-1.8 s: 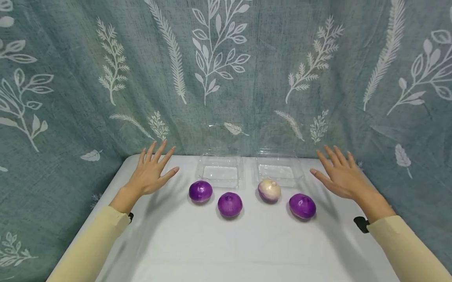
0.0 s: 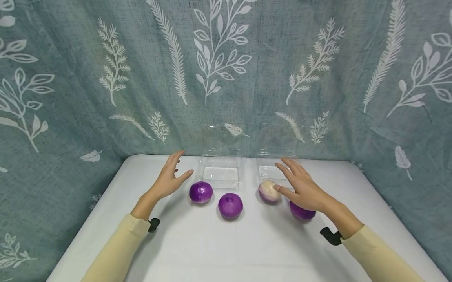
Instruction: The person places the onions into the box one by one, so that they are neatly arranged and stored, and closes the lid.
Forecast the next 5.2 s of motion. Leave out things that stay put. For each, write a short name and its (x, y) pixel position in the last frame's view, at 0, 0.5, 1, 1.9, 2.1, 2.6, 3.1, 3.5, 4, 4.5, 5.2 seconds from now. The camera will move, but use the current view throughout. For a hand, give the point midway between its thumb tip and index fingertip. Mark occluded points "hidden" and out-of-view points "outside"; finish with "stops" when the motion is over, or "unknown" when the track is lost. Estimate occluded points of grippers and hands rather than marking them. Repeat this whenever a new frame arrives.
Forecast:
purple onion: (230, 205) (230, 205) (230, 205) (230, 205) (230, 205) (230, 206) (230, 205) (233, 191) (230, 174) (225, 168) (217, 165)
left hand: (195, 159) (197, 161) (200, 163) (202, 168) stops
right hand: (279, 173) (266, 181) (254, 187) (239, 195) (238, 197) (234, 199) (234, 199) (237, 186) (234, 170) (230, 164) (221, 161)

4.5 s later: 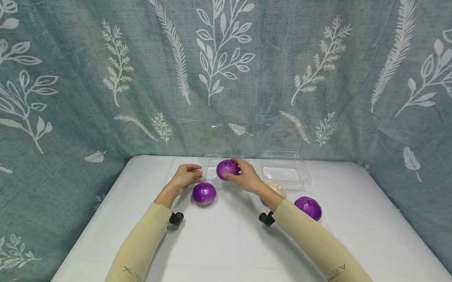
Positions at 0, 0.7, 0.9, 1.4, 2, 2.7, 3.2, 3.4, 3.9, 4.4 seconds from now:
purple onion: (227, 170) (219, 167) (217, 167) stops
right hand: (232, 166) (224, 162) (222, 162) (219, 166) (222, 165) (231, 171) (230, 179) (226, 184) (218, 190) (210, 189)

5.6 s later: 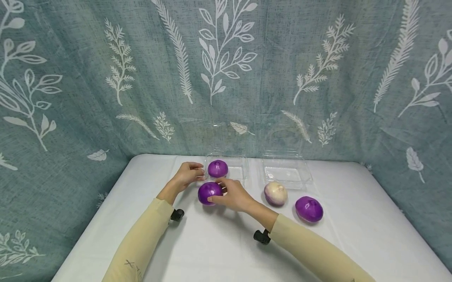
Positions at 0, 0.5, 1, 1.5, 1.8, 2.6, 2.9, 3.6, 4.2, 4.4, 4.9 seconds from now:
purple onion: (210, 193) (218, 187) (228, 176) (236, 170) (239, 168) (238, 166) (237, 169) stops
right hand: (217, 189) (224, 184) (234, 174) (242, 167) (244, 164) (243, 163) (241, 166) (243, 164) (250, 154) (252, 147) (256, 133)

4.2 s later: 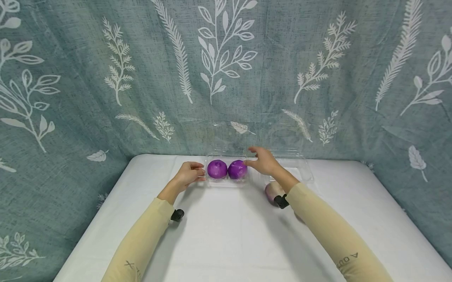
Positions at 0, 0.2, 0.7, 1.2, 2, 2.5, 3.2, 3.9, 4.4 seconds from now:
right hand: (250, 154) (253, 147) (257, 132) (252, 132) (252, 139) (252, 145) (253, 155) (253, 164) (254, 169)

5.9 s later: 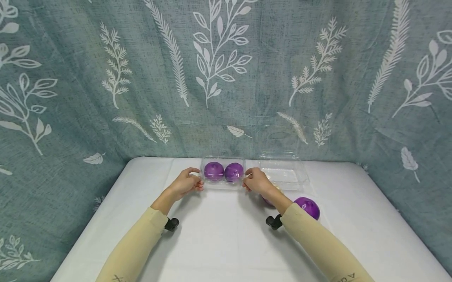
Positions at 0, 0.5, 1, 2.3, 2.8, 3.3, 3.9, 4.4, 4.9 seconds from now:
purple onion: (307, 208) (307, 208) (307, 208) (307, 208) (306, 205) (306, 204) (307, 204) (308, 195) (305, 187)
left hand: (206, 173) (205, 172) (200, 168) (259, 169) (264, 175) stops
right hand: (249, 175) (248, 174) (254, 169) (302, 191) (303, 203) (303, 204) (307, 202) (307, 193) (304, 184)

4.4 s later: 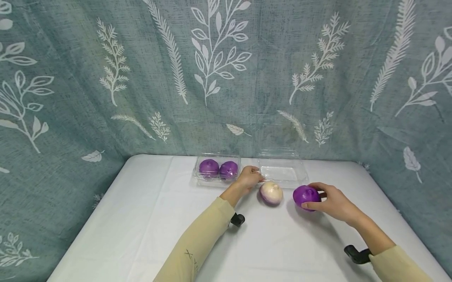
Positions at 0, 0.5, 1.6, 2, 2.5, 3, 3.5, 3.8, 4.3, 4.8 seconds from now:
purple onion: (307, 197) (303, 188) (285, 169) (280, 167) (277, 168) (274, 169) stops
right hand: (307, 193) (303, 184) (288, 166) (282, 164) (279, 166) (276, 166) (274, 165) (274, 166) (279, 162) (284, 170)

